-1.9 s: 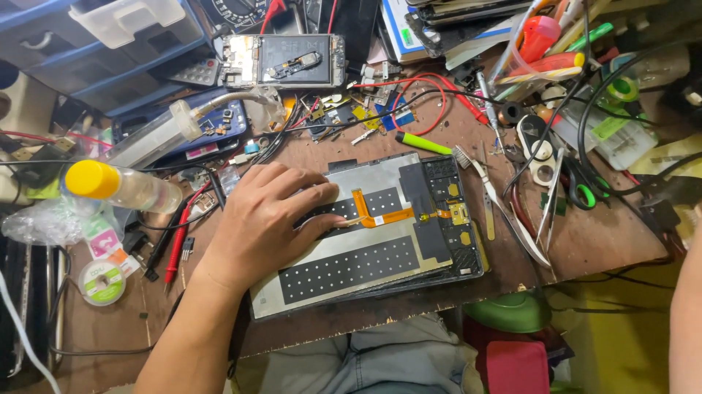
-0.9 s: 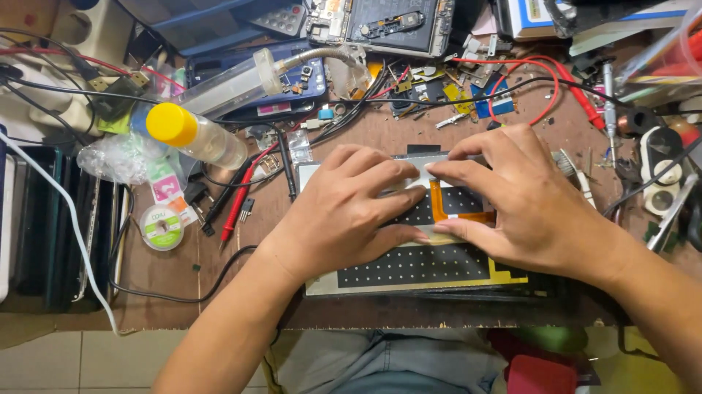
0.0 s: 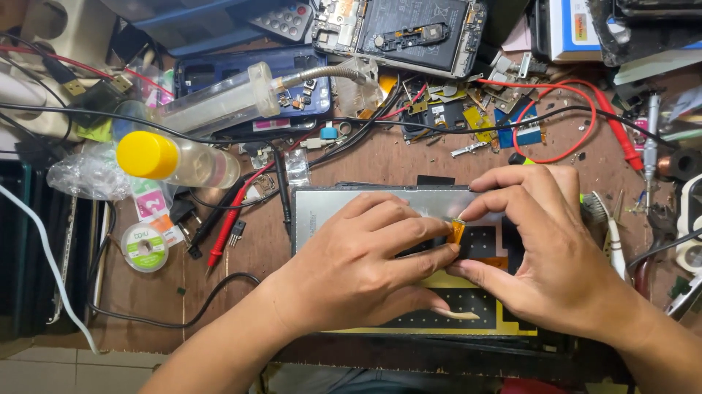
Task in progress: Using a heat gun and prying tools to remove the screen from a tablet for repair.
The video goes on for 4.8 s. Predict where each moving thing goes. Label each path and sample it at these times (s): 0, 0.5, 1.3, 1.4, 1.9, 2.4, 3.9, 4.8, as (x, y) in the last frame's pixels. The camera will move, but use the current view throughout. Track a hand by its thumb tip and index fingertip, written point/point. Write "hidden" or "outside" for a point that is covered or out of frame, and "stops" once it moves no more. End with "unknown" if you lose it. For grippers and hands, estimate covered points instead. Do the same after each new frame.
tablet screen panel with silver back: (422, 260) (419, 263) (421, 265) (420, 265) (429, 267) (426, 268) (407, 280) (420, 263)
left hand: (454, 308)/(455, 247) (449, 313)/(452, 260) (448, 312)/(451, 261) (448, 311)/(449, 260) (470, 295)/(453, 247) (468, 271)/(467, 241) (427, 238)/(413, 197) (276, 305)/(290, 272)
right hand: (454, 265)/(470, 216) (459, 262)/(471, 219) (456, 264)/(469, 220) (456, 263)/(466, 219) (462, 264)/(471, 231) (521, 324)/(511, 185) (409, 366)/(420, 287) (494, 299)/(526, 219)

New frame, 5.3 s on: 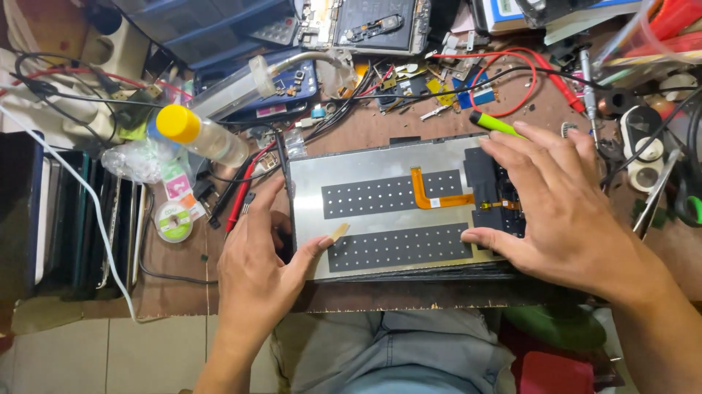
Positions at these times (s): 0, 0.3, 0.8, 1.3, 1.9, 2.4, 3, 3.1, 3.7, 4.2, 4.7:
tablet screen panel with silver back: (395, 208) (394, 209) (391, 214) (385, 212) (511, 142) (328, 178) (347, 193) (343, 190) (348, 173) (363, 178) (392, 173)
left hand: (326, 238)/(280, 182) (324, 241)/(264, 182) (306, 230)/(268, 190) (316, 232)/(291, 189) (335, 173)/(313, 92) (304, 114)/(346, 68) (313, 85)/(379, 94) (312, 82)/(380, 95) (312, 74)/(379, 91) (321, 84)/(382, 94) (345, 83)/(378, 104)
right hand: (468, 242)/(487, 145) (469, 241)/(488, 133) (456, 303)/(461, 183) (440, 260)/(424, 233) (519, 249)/(507, 223) (379, 289)/(385, 255) (415, 224)/(404, 195) (410, 219)/(396, 192) (399, 213)/(400, 203) (426, 213)/(387, 204) (418, 214)/(434, 218)

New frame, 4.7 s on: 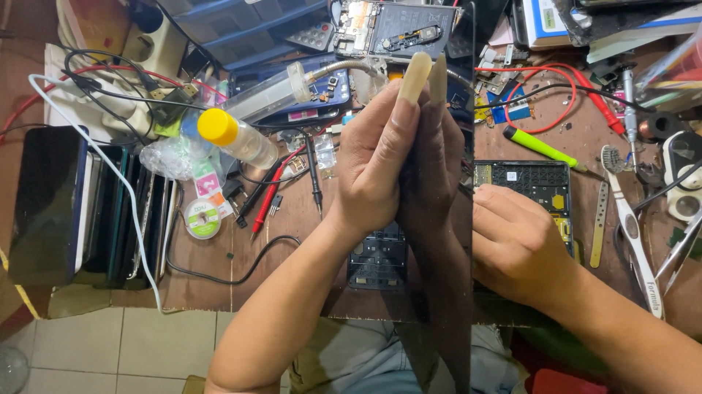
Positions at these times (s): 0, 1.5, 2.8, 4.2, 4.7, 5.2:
tablet screen panel with silver back: (442, 197) (440, 179) (445, 178) (434, 182) (431, 186) (449, 183)
left hand: (405, 106)/(430, 124) (401, 92)/(436, 106) (398, 94)/(426, 118) (393, 94)/(423, 116) (391, 96)/(419, 120) (404, 96)/(421, 130)
right hand: (457, 234)/(470, 237) (441, 103)/(414, 113) (442, 108)/(412, 103) (435, 102)/(404, 113) (432, 106)/(402, 104) (443, 106)/(415, 108)

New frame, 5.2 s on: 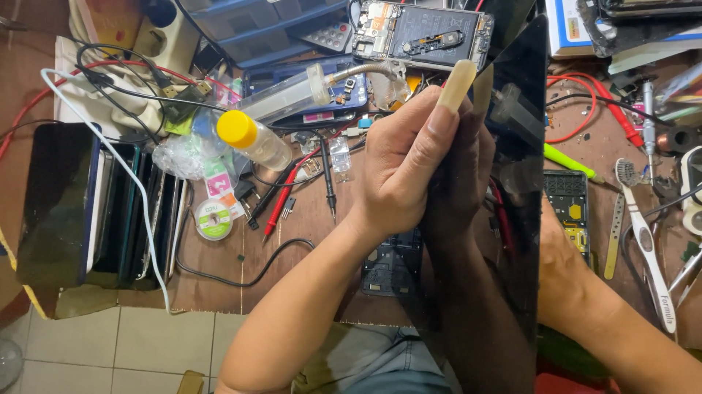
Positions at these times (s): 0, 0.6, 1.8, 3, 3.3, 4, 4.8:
tablet screen panel with silver back: (485, 202) (495, 211) (500, 228) (510, 234) (499, 241) (493, 244) (473, 249)
tablet body with battery and circuit boards: (483, 235) (483, 235) (483, 235) (483, 235) (354, 255) (343, 249) (468, 249)
left hand: (444, 113)/(454, 145) (451, 117)/(459, 147) (453, 124)/(454, 157) (463, 170)/(478, 127) (331, 218)/(345, 193) (305, 223)/(346, 187) (316, 221)/(356, 186)
right hand: (471, 118)/(440, 118) (473, 119)/(438, 119) (499, 144)/(469, 147) (624, 281)/(605, 239) (620, 285)/(608, 237) (627, 282)/(632, 229) (581, 303)/(585, 262)

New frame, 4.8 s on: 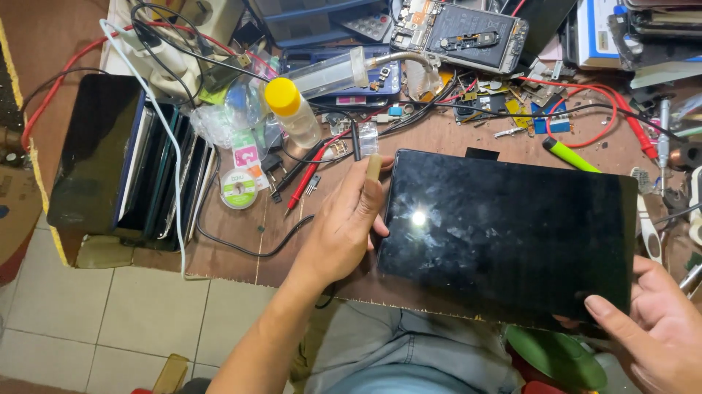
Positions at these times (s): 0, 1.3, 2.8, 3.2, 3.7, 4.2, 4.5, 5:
left hand: (373, 181)/(397, 163) (377, 182)/(389, 163) (377, 191)/(392, 169) (385, 191)/(399, 168) (384, 192)/(398, 170) (384, 191)/(397, 170) (379, 191)/(388, 167) (390, 200)/(393, 179)
right hand: (599, 297)/(604, 259) (580, 272)/(608, 248) stops

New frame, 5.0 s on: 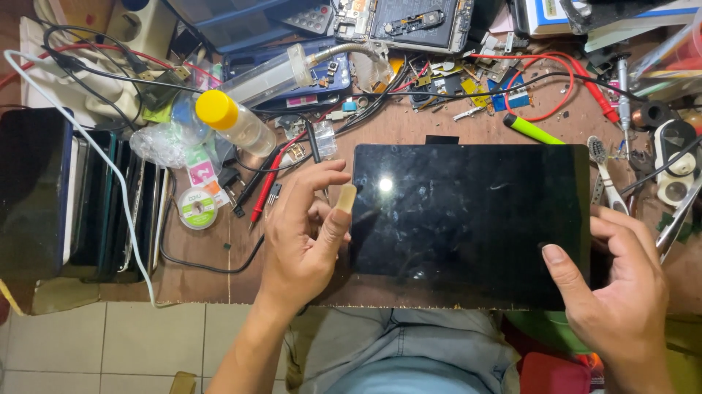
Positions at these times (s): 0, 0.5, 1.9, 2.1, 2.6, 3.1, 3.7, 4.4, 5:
tablet screen panel with silver back: (469, 222) (468, 224) (496, 212) (497, 213) (496, 212) (497, 216) (502, 217) (496, 217) (498, 214)
tablet body with battery and circuit boards: (469, 222) (468, 224) (496, 201) (496, 202) (495, 201) (496, 204) (509, 202) (503, 203) (498, 201)
left hand: (339, 204)/(346, 179) (363, 187)/(356, 150) (293, 254)/(326, 197) (294, 263)/(326, 201) (299, 273)/(323, 201) (298, 285)/(320, 210) (302, 283)/(321, 208) (303, 280)/(321, 204) (297, 275)/(319, 203)
right hand: (553, 249)/(574, 223) (550, 246)/(573, 220) (561, 250)/(603, 226) (565, 249)/(610, 227) (564, 250)/(614, 227) (568, 252)/(615, 226) (563, 248)/(608, 230) stops

